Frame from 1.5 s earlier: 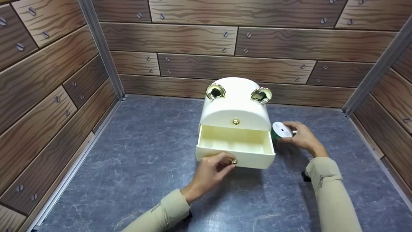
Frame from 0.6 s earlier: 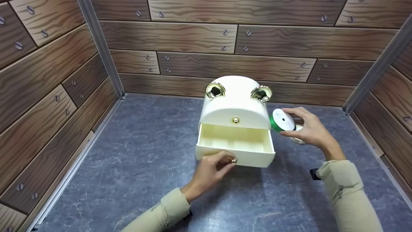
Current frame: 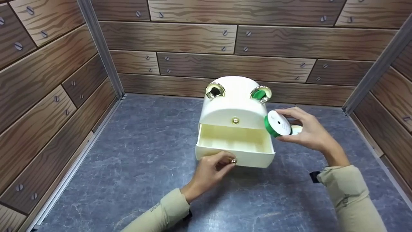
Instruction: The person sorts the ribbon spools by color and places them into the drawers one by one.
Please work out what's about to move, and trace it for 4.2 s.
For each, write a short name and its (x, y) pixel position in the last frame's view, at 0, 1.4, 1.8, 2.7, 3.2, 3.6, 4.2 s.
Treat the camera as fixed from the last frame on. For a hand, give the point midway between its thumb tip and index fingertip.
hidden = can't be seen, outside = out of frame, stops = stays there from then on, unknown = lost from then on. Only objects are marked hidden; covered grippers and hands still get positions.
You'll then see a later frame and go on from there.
green ribbon spool: (277, 124) (268, 139) (267, 139) (256, 144) stops
right hand: (280, 128) (270, 143) (270, 143) (269, 145) (270, 145) (271, 135) (270, 104)

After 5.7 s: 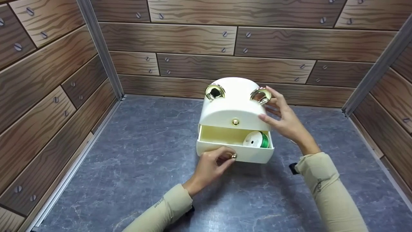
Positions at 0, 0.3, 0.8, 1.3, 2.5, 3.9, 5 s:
rectangular cream drawer with gold knob: (235, 146) (235, 145) (234, 142) (235, 141) (234, 138) stops
left hand: (240, 159) (240, 157) (240, 153) (240, 149) (240, 143) (240, 141) (234, 155)

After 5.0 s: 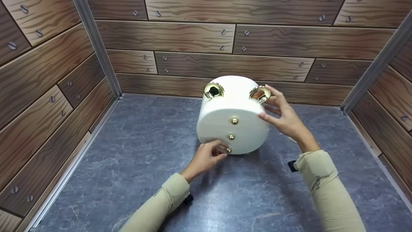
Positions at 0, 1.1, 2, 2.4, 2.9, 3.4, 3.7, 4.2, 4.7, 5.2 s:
half-round cream drawer with gold knob: (232, 149) (232, 149) (231, 150) (231, 152) (231, 155) (232, 158) stops
left hand: (233, 153) (236, 154) (236, 157) (236, 162) (236, 168) (237, 173) stops
right hand: (267, 104) (267, 104) (267, 104) (267, 104) (267, 104) (267, 104) (267, 104) (267, 104) (277, 101) (297, 118)

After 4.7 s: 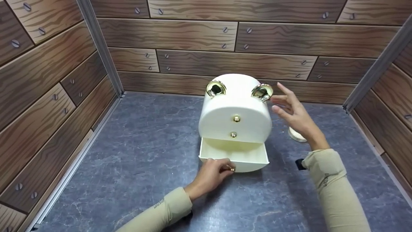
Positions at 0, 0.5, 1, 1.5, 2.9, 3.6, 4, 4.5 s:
pale yellow ribbon spool: (297, 133) (297, 133) (297, 133) (296, 133) (290, 126) (284, 135) (279, 144) (273, 149)
right hand: (279, 99) (299, 116) (299, 131) (299, 135) (293, 129) (286, 137) (281, 146) (274, 152)

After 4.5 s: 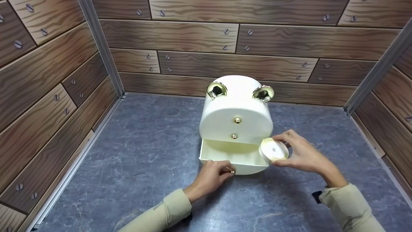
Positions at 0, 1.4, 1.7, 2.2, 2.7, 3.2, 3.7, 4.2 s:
pale yellow ribbon spool: (274, 151) (264, 154) (261, 153) (254, 155) (233, 155) stops
right hand: (275, 154) (270, 156) (269, 156) (269, 154) (269, 153) (277, 127) (268, 104) (265, 105)

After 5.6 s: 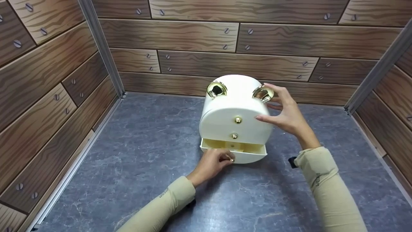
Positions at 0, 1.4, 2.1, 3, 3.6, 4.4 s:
left hand: (239, 162) (239, 155) stops

